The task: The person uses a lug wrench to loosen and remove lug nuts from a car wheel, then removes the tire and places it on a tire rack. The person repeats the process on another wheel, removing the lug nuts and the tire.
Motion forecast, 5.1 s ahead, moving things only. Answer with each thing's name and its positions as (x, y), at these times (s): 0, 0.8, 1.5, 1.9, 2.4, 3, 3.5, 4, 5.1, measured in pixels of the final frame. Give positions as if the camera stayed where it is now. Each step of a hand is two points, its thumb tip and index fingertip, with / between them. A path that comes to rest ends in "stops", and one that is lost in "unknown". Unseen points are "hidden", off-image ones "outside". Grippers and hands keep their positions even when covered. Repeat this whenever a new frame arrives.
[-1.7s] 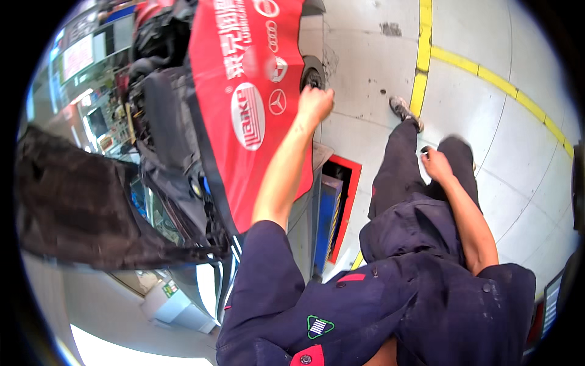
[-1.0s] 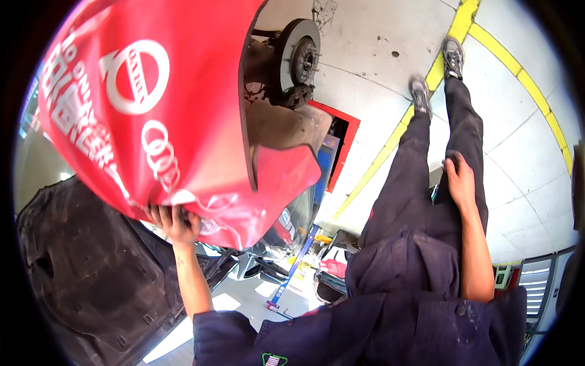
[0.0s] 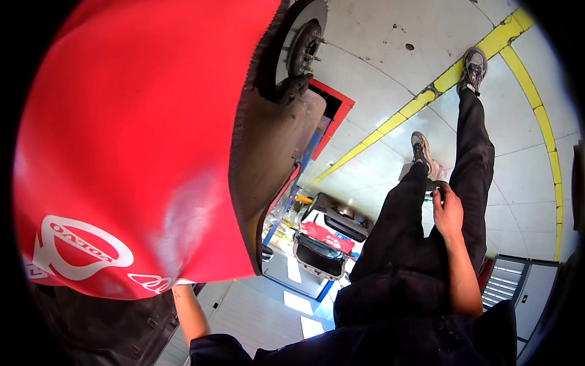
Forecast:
dark gray lug socket: (435, 186) outside (473, 277) (463, 259) (430, 252) (377, 242) (397, 227) (383, 232) (344, 214)
left hand: (185, 266)/(162, 266) (240, 312)/(225, 309) (470, 273)/(474, 270) (461, 260)/(464, 256) (427, 253)/(431, 249) (376, 243)/(379, 240) (394, 226)/(397, 223) (382, 233)/(383, 230) (342, 215)/(345, 213)
right hand: (438, 191)/(440, 184) (524, 244)/(526, 235) (479, 213)/(483, 201) (429, 226)/(433, 217) (405, 218)/(409, 208) (346, 207)/(349, 202) (334, 212)/(335, 207) (338, 210)/(339, 205) (299, 201)/(300, 198)

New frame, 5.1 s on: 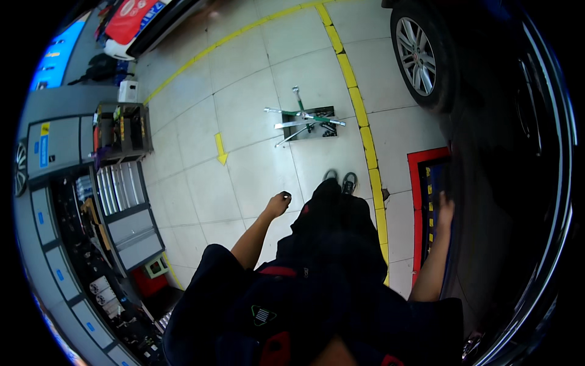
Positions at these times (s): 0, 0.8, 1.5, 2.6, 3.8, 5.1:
dark gray lug socket: (286, 195) hidden hidden (371, 40) (427, 68) (428, 71)
black socket with adapter: hidden hidden hidden hidden (412, 43) (448, 20)
left hand: (291, 198)/(289, 198) (328, 140)/(328, 141) (329, 138)/(322, 139) (373, 44)/(373, 40) (417, 47)/(417, 48) (449, 23)/(452, 17)
right hand: (444, 191)/(440, 192) (408, 157)/(407, 159) (397, 183)/(396, 182) (387, 49)/(390, 42) (430, 72)/(427, 69) (426, 67)/(424, 66)

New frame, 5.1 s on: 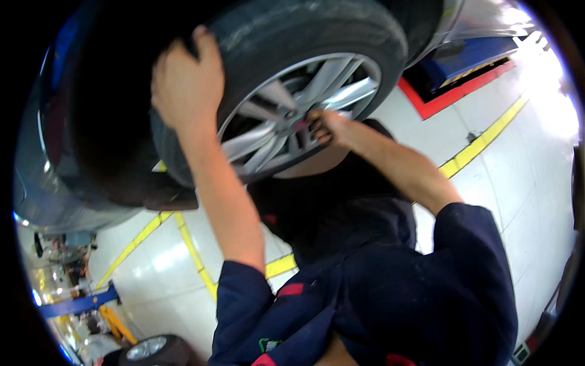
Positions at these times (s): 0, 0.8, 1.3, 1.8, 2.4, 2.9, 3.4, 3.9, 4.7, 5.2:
black socket with adapter: (191, 46) (195, 53) (184, 55) (270, 156) (299, 143) (301, 141) (298, 140) (296, 152) (302, 151) (301, 151)
left hand: (203, 32)/(179, 43) (196, 37)/(178, 51) (193, 41)/(178, 48) (271, 153)/(276, 151) (291, 135)/(298, 133) (296, 134)/(304, 133) (289, 131)/(297, 129) (289, 148)/(296, 145) (295, 147)/(302, 147) (293, 142)/(300, 140)
right hand: (307, 119)/(307, 125) (323, 115)/(315, 115) (326, 111)/(315, 112) (323, 112)/(311, 121) (322, 118)/(314, 119) (326, 114)/(311, 117) (317, 116)/(314, 127) (318, 114)/(316, 118) (316, 117)/(309, 127) (330, 116)/(318, 123)

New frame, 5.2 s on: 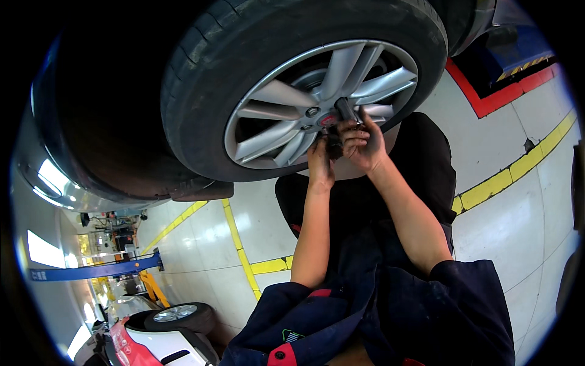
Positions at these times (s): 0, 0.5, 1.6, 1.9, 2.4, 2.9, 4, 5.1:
left hand: (324, 135)/(333, 132) (331, 143)/(339, 141) (334, 146)/(341, 143) (335, 147)/(342, 144) (331, 131)/(339, 129) (332, 135)/(339, 131) (345, 143)/(349, 136) (345, 146)/(352, 143)
right hand: (364, 108)/(347, 116) (354, 113)/(343, 120) (356, 111)/(355, 106) (346, 116)/(350, 110) (362, 113)/(352, 112) (347, 118)/(348, 113) (346, 124)/(358, 105) (352, 116)/(353, 104)

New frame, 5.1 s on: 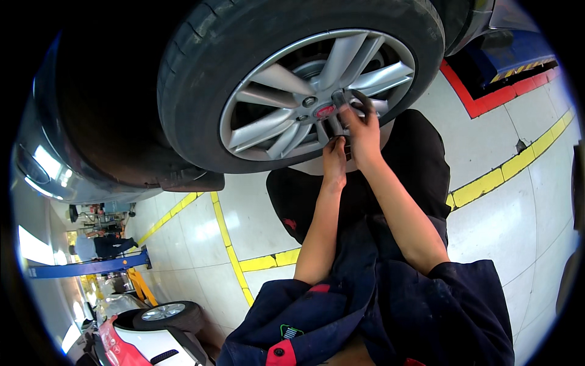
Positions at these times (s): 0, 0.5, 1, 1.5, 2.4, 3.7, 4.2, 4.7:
dark gray lug socket: (342, 103) (348, 105) (383, 154) (366, 118) (348, 104) (354, 113) (350, 114) (346, 113)
black socket with adapter: (333, 135) (340, 118) (342, 226) (337, 300) hidden (298, 279) (226, 213) (336, 122)
left hand: (341, 139)/(348, 137) (328, 106)/(338, 106) (289, 155)/(299, 166) (341, 297)/(344, 297) (388, 309)/(387, 307) (304, 279)/(298, 277) (232, 208)/(228, 207) (333, 106)/(340, 113)
right hand: (350, 107)/(351, 96) (358, 105)/(351, 105) (388, 137)/(385, 151) (369, 109)/(360, 103) (351, 93)/(350, 99) (346, 118)/(344, 121) (353, 110)/(349, 113) (355, 110)/(343, 114)

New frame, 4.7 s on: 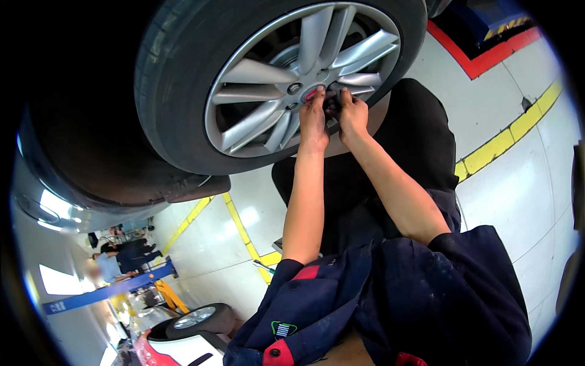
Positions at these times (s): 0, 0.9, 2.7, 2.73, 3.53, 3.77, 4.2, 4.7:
black socket with adapter: (328, 105) (331, 119) (337, 138) stops
left hand: (322, 89)/(330, 95) (333, 84)/(338, 87) (332, 129)/(337, 128) (333, 129)/(337, 127) (333, 132)/(333, 125) (335, 133)/(336, 130) (338, 130)/(341, 128) (333, 130)/(337, 129)
right hand: (345, 89)/(335, 96) (333, 106)/(337, 108) (337, 87)/(331, 101) (341, 87)/(333, 101) (344, 89)/(336, 98) (343, 91)/(345, 102) (338, 97)/(333, 106) (334, 101)/(345, 97)

